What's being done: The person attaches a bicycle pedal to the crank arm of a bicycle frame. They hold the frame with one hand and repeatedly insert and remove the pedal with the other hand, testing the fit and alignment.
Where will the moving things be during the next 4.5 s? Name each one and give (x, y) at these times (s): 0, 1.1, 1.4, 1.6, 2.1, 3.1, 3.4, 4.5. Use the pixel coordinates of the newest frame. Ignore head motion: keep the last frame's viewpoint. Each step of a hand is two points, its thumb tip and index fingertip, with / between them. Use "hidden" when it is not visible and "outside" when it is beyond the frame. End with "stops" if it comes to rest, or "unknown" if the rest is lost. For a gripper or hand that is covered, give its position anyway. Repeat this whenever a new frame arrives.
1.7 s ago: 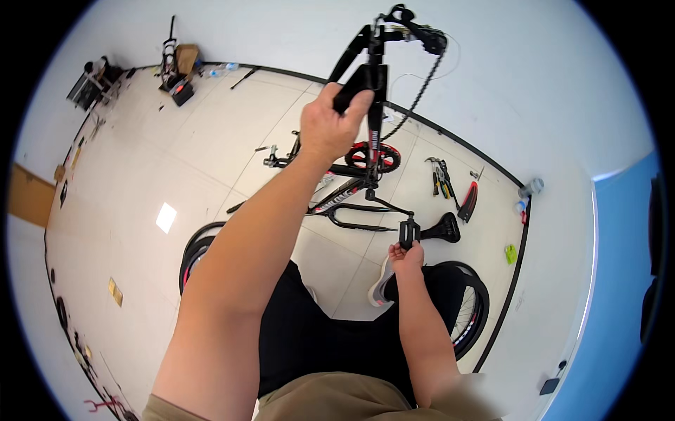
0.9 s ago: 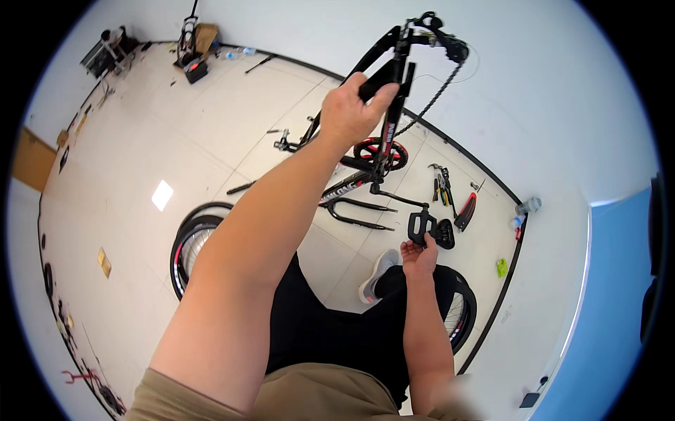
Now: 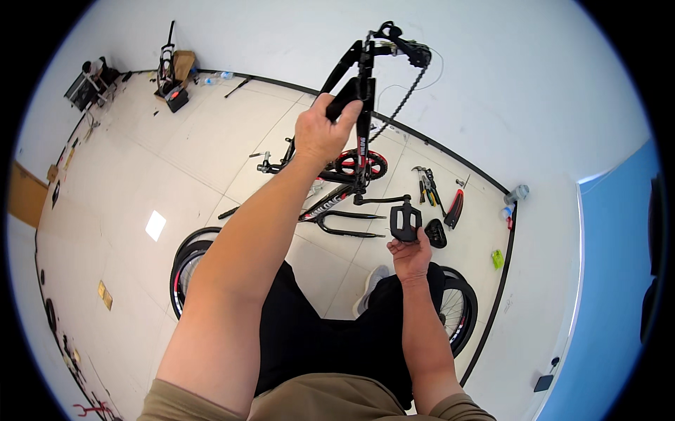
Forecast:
black bicycle pedal: (405, 222) (348, 206) (336, 206) (329, 207) (318, 208) (300, 213) (297, 216) (297, 224)
left hand: (360, 105)/(340, 111) (339, 98)/(330, 105) (334, 97)/(324, 108) (331, 95)/(323, 108) stops
right hand: (423, 229)/(409, 228) (364, 220)/(349, 216) (349, 221)/(335, 215) (341, 221)/(327, 216) (330, 221)/(320, 224) (307, 224)/(302, 230) (302, 227)/(297, 232) (297, 234)/(297, 241)

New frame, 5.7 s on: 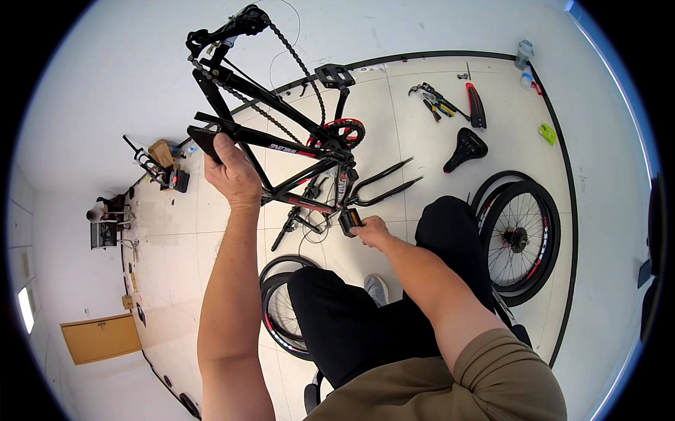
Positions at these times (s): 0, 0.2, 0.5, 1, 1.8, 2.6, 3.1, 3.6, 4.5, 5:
black bicycle pedal: (350, 221) (355, 219) (361, 217) (378, 209) (409, 190) (425, 179) (432, 170) (425, 167) (391, 172) (361, 186)
left hand: (216, 133)/(234, 148) (218, 132)/(235, 147) (219, 131)/(236, 147) (220, 132)/(237, 144) (243, 115)/(244, 125) (248, 120)/(250, 134) (253, 112)/(254, 126) stops
right hand: (352, 230)/(360, 234) (355, 228)/(364, 232) (362, 226)/(369, 229) (379, 217)/(386, 218) (412, 195)/(421, 196) (426, 186)/(431, 184) (437, 173)/(439, 175) (433, 170)/(434, 170) (411, 177)/(400, 180) (378, 191)/(368, 192)

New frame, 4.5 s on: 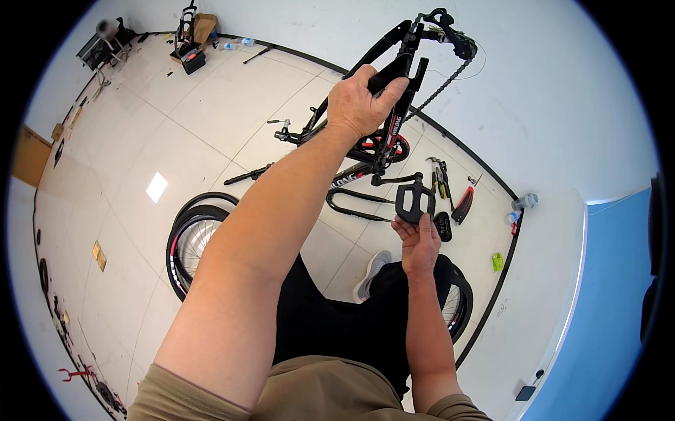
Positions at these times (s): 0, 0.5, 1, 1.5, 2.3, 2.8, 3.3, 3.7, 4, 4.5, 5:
black bicycle pedal: (415, 202) (393, 194) (366, 188) (344, 188) (312, 192) (308, 201) (316, 208) (333, 216) (348, 220) (367, 221) (385, 225)
left hand: (406, 84)/(379, 87) (406, 84)/(378, 87) (405, 84)/(378, 87) (405, 84)/(377, 88) (389, 78)/(370, 83) (364, 70)/(355, 83) (363, 66)/(352, 84) (364, 64)/(351, 85) (365, 66)/(352, 84) (362, 68)/(352, 78) (379, 73)/(365, 73)
right hand: (427, 215)/(415, 212) (403, 207)/(393, 202) (374, 199)/(364, 199) (343, 197)/(335, 204) (313, 204)/(313, 209) (304, 210)/(307, 211) (312, 216)/(317, 217) (331, 225)/(334, 222) (348, 229)/(350, 227) (366, 233)/(368, 229) (384, 233)/(387, 230)

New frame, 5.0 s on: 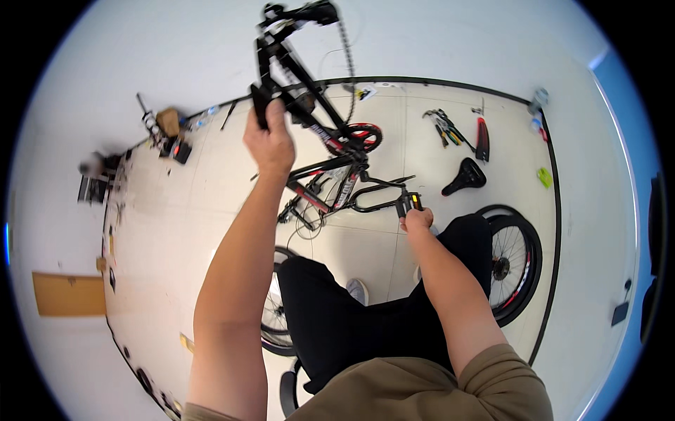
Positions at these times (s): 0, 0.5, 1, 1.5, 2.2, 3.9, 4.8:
black bicycle pedal: (409, 205) (422, 197) (431, 192) (434, 189) (419, 183) (333, 204) (318, 217)
left hand: (277, 99)/(274, 103) (292, 96)/(287, 109) (302, 96)/(293, 109) (300, 96)/(291, 109) (299, 97)/(291, 110) (297, 96)/(288, 109) (282, 101)/(280, 107)
right hand: (412, 214)/(415, 209) (425, 208)/(430, 202) (432, 200)/(438, 196) (439, 190)/(439, 194) (433, 184)/(424, 188) (343, 213)/(340, 210) (318, 230)/(323, 227)

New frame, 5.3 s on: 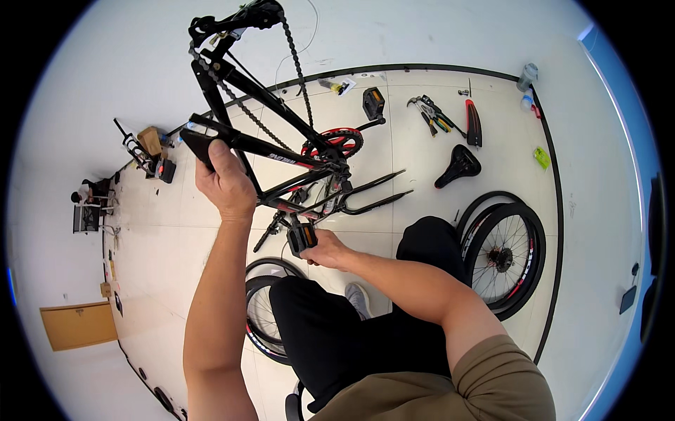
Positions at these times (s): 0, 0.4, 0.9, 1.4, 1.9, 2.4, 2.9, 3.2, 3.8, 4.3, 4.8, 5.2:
black bicycle pedal: (302, 238) (311, 236) (324, 234) (347, 228) (375, 219) (395, 208) (411, 199) (416, 196) (421, 190) (414, 186) (392, 189) (363, 200)
left hand: (214, 139)/(228, 149) (212, 139)/(228, 149) (212, 138)/(228, 150) (212, 137)/(225, 155) (217, 137)/(229, 142) (226, 129)/(233, 133) (241, 123)/(242, 134) (243, 124)/(242, 133) (243, 124)/(242, 132) (244, 121)/(243, 131) stops
right hand: (302, 254)/(307, 250) (310, 252)/(316, 248) (327, 243)/(332, 239) (350, 238)/(353, 235) (379, 229)/(379, 224) (397, 216)/(399, 213) (414, 205)/(416, 205) (421, 200)/(422, 201) (427, 196)/(428, 197) (425, 193)/(427, 177) (403, 198)/(403, 181) (371, 209)/(371, 193)

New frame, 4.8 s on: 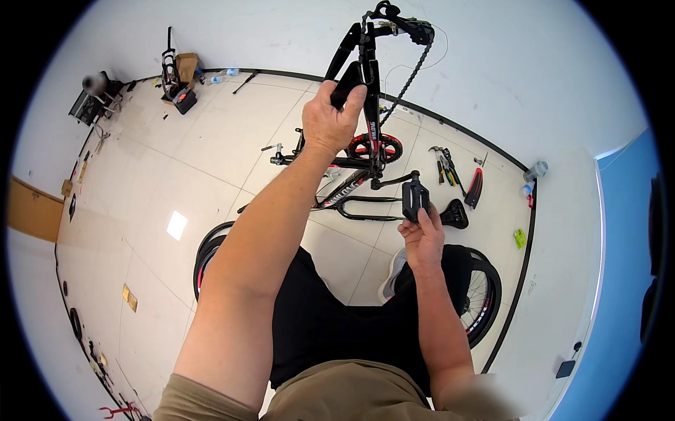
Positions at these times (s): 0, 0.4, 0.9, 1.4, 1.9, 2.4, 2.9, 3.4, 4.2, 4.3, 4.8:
black bicycle pedal: (416, 200) (395, 197) (359, 195) (337, 197) (327, 205) (326, 210) (325, 215) (341, 223) (382, 225) (389, 226) (408, 220)
left hand: (366, 88)/(345, 97) (365, 89)/(345, 97) (364, 89)/(346, 95) (364, 84)/(346, 95) (369, 87)/(347, 96) (370, 87)/(347, 96) (369, 87)/(349, 92) (349, 83)/(338, 90) (337, 84)/(330, 93) (344, 84)/(336, 93) (346, 83)/(337, 93)
right hand: (423, 209)/(424, 199) (401, 205)/(401, 195) (361, 204)/(373, 195) (336, 207)/(350, 200) (320, 213)/(321, 217) (319, 218)/(319, 222) (326, 223)/(324, 229) (342, 230)/(341, 234) (390, 230)/(388, 233) (396, 231)/(393, 234) (416, 226)/(411, 230)

